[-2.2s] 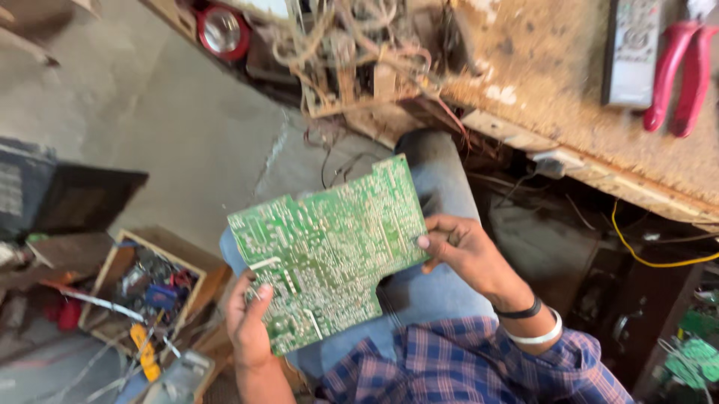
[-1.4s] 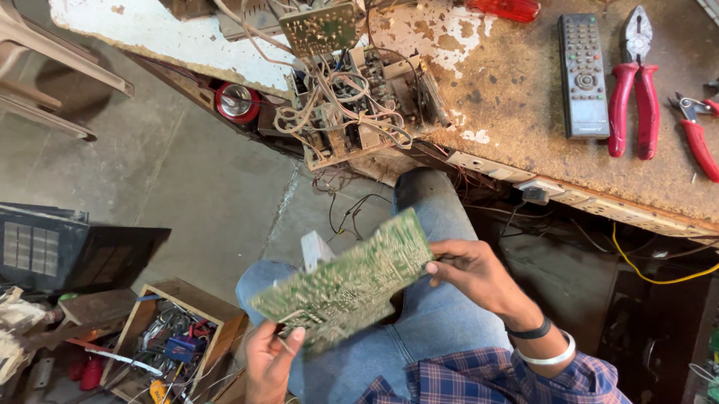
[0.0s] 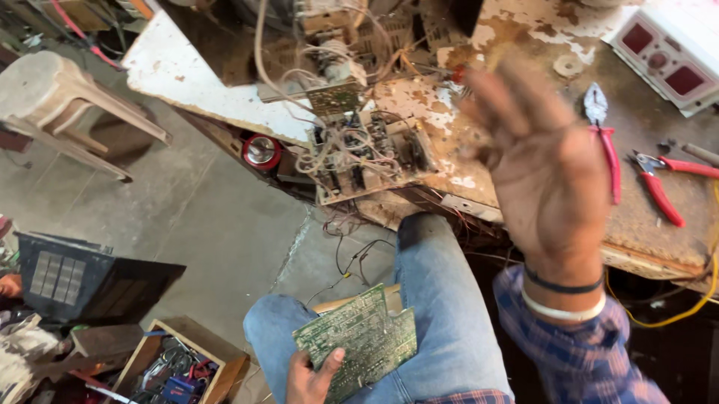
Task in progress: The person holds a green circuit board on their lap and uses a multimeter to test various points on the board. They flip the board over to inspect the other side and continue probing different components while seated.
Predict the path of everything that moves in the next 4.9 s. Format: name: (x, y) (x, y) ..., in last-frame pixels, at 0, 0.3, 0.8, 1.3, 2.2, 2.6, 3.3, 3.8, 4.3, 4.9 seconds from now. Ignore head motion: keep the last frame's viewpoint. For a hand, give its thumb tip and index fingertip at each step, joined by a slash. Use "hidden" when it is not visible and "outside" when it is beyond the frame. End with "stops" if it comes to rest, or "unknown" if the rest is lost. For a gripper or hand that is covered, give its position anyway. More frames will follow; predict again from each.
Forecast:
green circuit board: (359, 341) (356, 346) (364, 339) (366, 350) (352, 342) (342, 331) (339, 336) (343, 322) (344, 324) (340, 316)
left hand: (340, 351)/(342, 341) (337, 358)/(336, 347) (344, 353)/(348, 343) (353, 376)/(351, 364) (344, 360)/(336, 350) (310, 320)/(323, 325) (312, 333)/(307, 339) (316, 318)/(310, 330) stops
right hand: (574, 131)/(510, 71) (613, 156)/(519, 139) (407, 300)/(400, 274) (394, 312)/(397, 307) (401, 318)/(394, 309) (358, 289)/(359, 287) (362, 293)/(362, 293) (363, 285)/(366, 286) (361, 282)/(361, 285) (360, 279)/(364, 282)

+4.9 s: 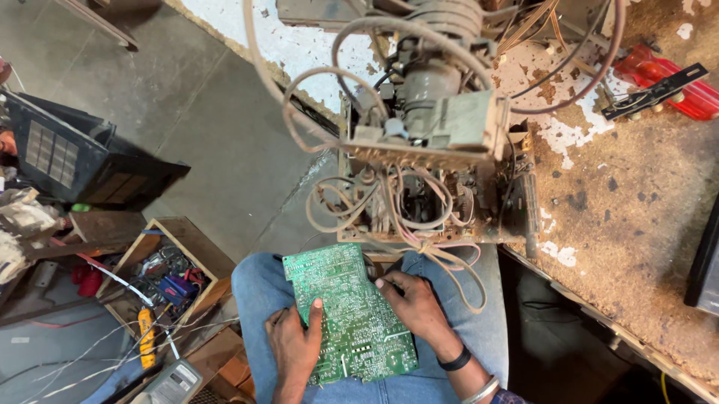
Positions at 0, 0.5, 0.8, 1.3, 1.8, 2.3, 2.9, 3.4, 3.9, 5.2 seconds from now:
left hand: (319, 303)/(311, 308) (321, 301)/(313, 307) (319, 302)/(312, 308) (315, 303)/(308, 308) (319, 305)/(312, 307) (323, 304)/(314, 306) (322, 310)/(313, 311) (321, 311)/(313, 309) (326, 311)/(315, 309) (327, 296)/(325, 298)
right hand: (378, 283)/(382, 282) (379, 281)/(381, 283) (375, 279)/(376, 280) (372, 278)/(378, 285) (376, 283)/(378, 283) (379, 289)/(380, 287) (536, 361)/(533, 338) (634, 303)/(695, 329) outside (374, 286)/(372, 273)

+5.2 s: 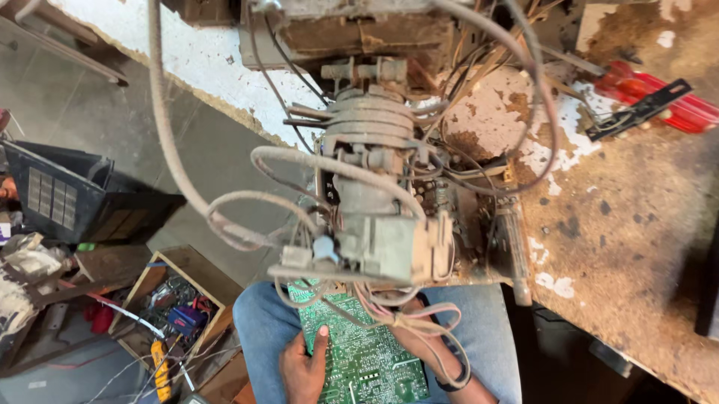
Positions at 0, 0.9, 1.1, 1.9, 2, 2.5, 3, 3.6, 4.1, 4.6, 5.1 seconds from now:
green circuit board: (357, 350) (368, 394) (365, 367) (359, 342) (358, 342) (358, 345) (358, 343) (359, 347) (361, 343) (356, 346) (352, 401)
left hand: (324, 328)/(324, 328) (324, 334)/(318, 335) (325, 329)/(321, 332) (325, 327)/(324, 327) (326, 326)/(324, 326) (325, 328)/(326, 328) (326, 331)/(327, 331) (327, 335)/(325, 330) (327, 330)/(332, 336) (322, 339)/(321, 338) outside/(305, 394)
right hand: (372, 312)/(369, 297) (378, 325)/(376, 315) (375, 322)/(374, 312) (376, 304)/(379, 303) (375, 305)/(377, 298) (374, 305)/(376, 299) (374, 307)/(374, 303) (374, 306)/(375, 302) (378, 305)/(377, 305) (376, 307)/(378, 302) (392, 376)/(401, 378)

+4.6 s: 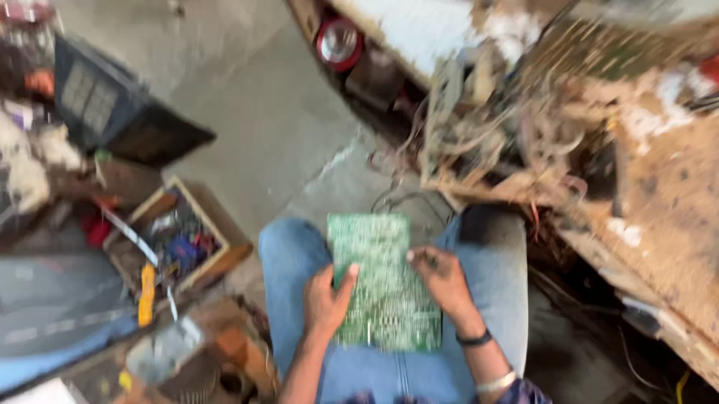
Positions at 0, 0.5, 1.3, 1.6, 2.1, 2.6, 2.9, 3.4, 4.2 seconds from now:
green circuit board: (382, 285) (387, 315) (397, 354) (400, 352) (408, 360) (406, 357) (415, 385) (368, 352) (381, 315)
left hand: (356, 267)/(350, 270) (344, 306)/(343, 300) (349, 338)/(343, 356) (353, 336)/(346, 355) (370, 362)/(364, 360) outside (374, 403)/(392, 390) (336, 360)/(320, 301) (372, 230)/(364, 238)
right hand: (408, 254)/(408, 253) (429, 302)/(435, 307) (450, 334)/(450, 339) (451, 333)/(452, 337) (450, 331)/(456, 310) (477, 385)/(494, 372) (478, 394)/(485, 375) (394, 334)/(396, 314) (375, 248)/(386, 233)

